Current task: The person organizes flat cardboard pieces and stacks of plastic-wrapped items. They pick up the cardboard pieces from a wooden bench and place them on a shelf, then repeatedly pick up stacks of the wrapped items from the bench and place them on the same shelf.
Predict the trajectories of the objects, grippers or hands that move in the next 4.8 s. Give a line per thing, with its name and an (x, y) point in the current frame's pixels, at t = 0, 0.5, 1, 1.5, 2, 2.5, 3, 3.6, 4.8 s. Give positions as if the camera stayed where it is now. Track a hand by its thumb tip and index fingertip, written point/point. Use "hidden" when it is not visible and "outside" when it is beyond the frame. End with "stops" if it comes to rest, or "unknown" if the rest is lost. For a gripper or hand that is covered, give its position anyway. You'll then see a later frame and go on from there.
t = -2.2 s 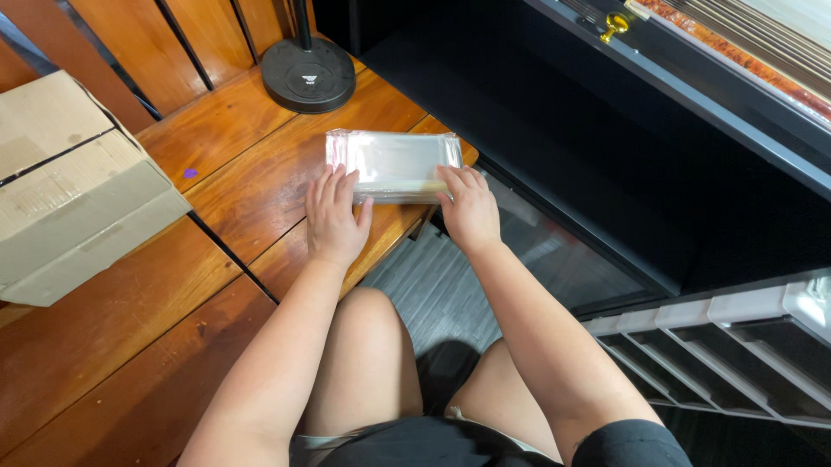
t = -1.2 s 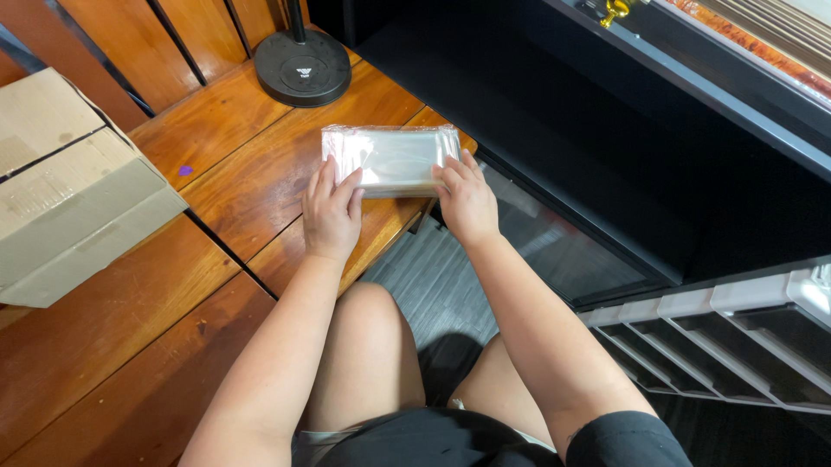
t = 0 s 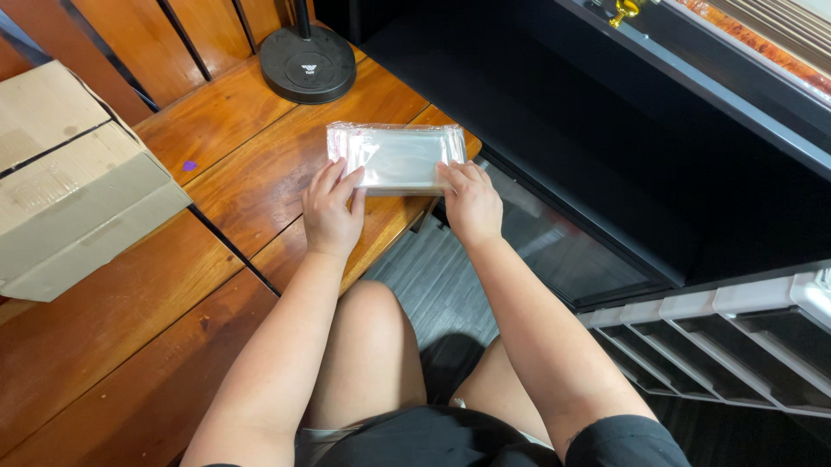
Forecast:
bundle of clear plastic sleeves: (397, 157) (398, 159) (443, 138) (712, 12) outside outside outside outside hidden
left hand: (364, 189)/(363, 171) (359, 182)/(360, 170) (396, 154)/(393, 136) (618, 35)/(626, 15) outside outside outside (671, 42)/outside (361, 203)/(335, 165)
right hand: (441, 188)/(440, 170) (444, 181)/(445, 166) (494, 163)/(499, 145) (751, 81)/(786, 52) outside outside outside outside (429, 196)/(439, 157)

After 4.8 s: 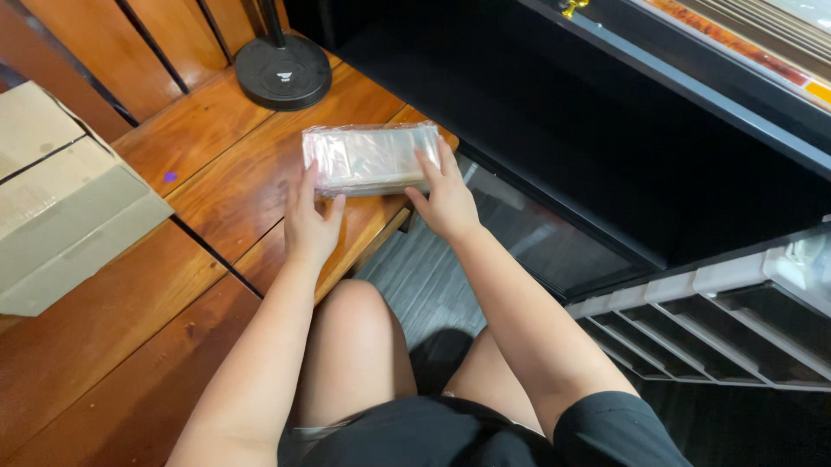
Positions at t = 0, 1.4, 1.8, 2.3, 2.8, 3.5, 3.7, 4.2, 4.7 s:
left hand: (343, 199)/(315, 162) (340, 203)/(322, 170) (340, 203)/(321, 172) (340, 203)/(321, 171) (340, 204)/(321, 172) (339, 204)/(321, 173) (336, 203)/(320, 173) (333, 196)/(313, 173) (322, 185)/(310, 174)
right hand: (408, 189)/(416, 150) (422, 201)/(419, 162) (421, 204)/(420, 161) (421, 207)/(420, 162) (420, 203)/(420, 163) (422, 193)/(420, 163) (424, 189)/(423, 164) (432, 186)/(425, 171) (430, 169)/(427, 154)

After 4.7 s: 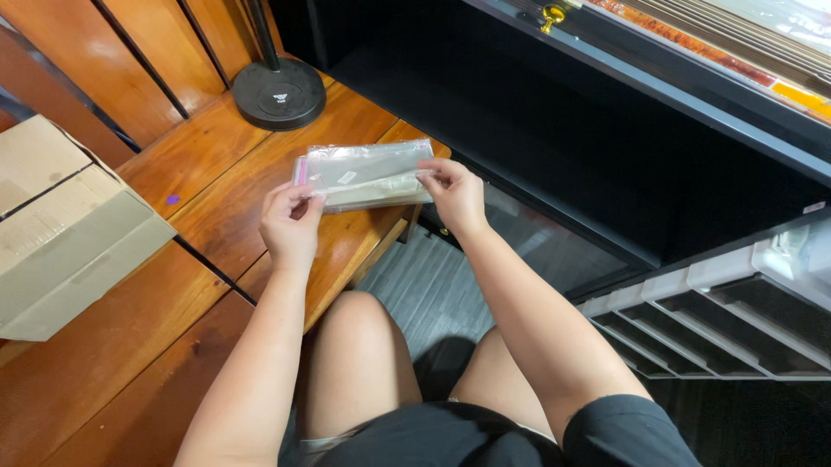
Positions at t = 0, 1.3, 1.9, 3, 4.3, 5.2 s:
bundle of clear pink-strip bags with label: (369, 169) outside outside outside outside hidden
left hand: (319, 198)/(306, 188) outside outside outside (338, 224)/(317, 186) (329, 217)/(320, 197)
right hand: (422, 178)/(418, 163) outside outside outside (423, 203)/(422, 178) (414, 202)/(411, 180)

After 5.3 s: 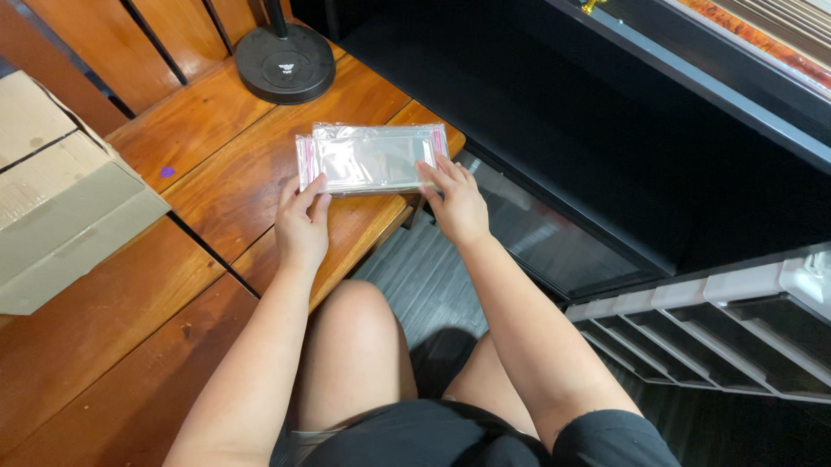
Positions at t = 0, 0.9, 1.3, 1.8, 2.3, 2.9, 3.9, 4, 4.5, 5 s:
bundle of clear pink-strip bags: (373, 157) (373, 157) (373, 157) (374, 157) (374, 158) (375, 154) (467, 71) (506, 36) outside outside
left hand: (330, 198)/(322, 177) (316, 197)/(303, 172) (312, 192)/(312, 177) (318, 195)/(313, 177) (322, 198)/(315, 175) (326, 193)/(315, 173) (420, 126)/(407, 95) (466, 88)/(459, 56) outside outside
right hand: (421, 189)/(420, 165) (424, 191)/(421, 165) (423, 191)/(420, 164) (422, 191)/(420, 164) (424, 190)/(420, 163) (427, 183)/(424, 165) (596, 130)/(606, 110) (667, 108)/(684, 86) outside outside

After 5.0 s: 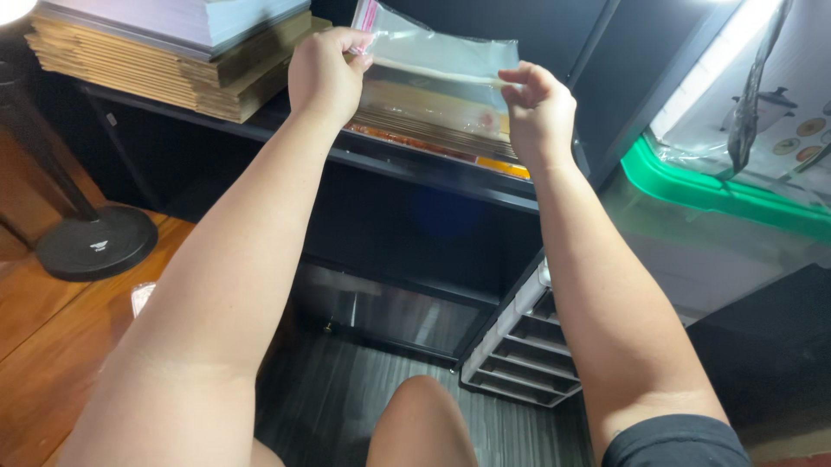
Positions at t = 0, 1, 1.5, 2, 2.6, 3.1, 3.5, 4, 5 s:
bundle of clear pink-strip bags: (436, 49) (438, 85) (395, 117) stops
left hand: (367, 56)/(369, 37) (374, 91)/(379, 74) (344, 171)/(333, 142) (242, 370)/(235, 359) (176, 340)/(147, 313) (179, 339)/(158, 312) (176, 339)/(161, 311) (177, 340)/(164, 316) (173, 342)/(163, 318)
right hand: (507, 89)/(502, 76) (497, 115)/(490, 104) (471, 127)/(469, 113) (324, 258)/(317, 254) (274, 303)/(271, 272) (272, 302)/(272, 277) (264, 306)/(265, 279) stops

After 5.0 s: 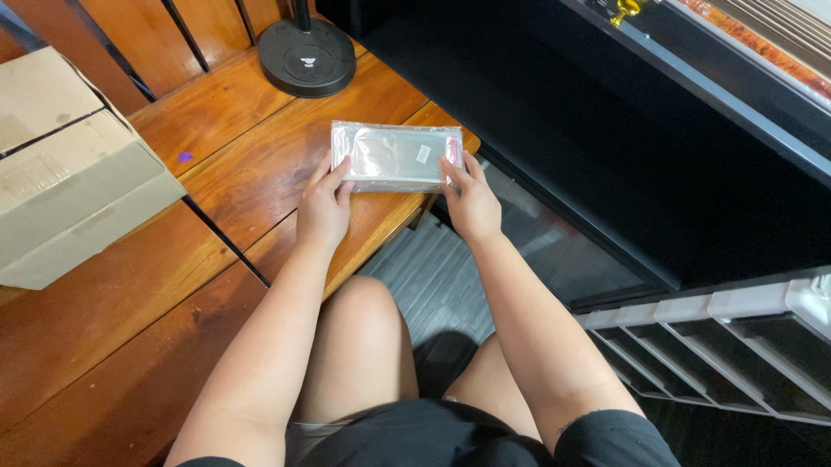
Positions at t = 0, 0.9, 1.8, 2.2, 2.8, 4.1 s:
bundle of clear pink-strip bags with label: (396, 154) (396, 154) (400, 156) (448, 150) outside outside
left hand: (350, 187)/(348, 160) (348, 188)/(349, 161) (356, 189)/(351, 163) (382, 175)/(376, 144) outside outside
right hand: (442, 188)/(441, 160) (444, 187)/(442, 160) (455, 182)/(457, 163) (499, 168)/(506, 151) outside outside

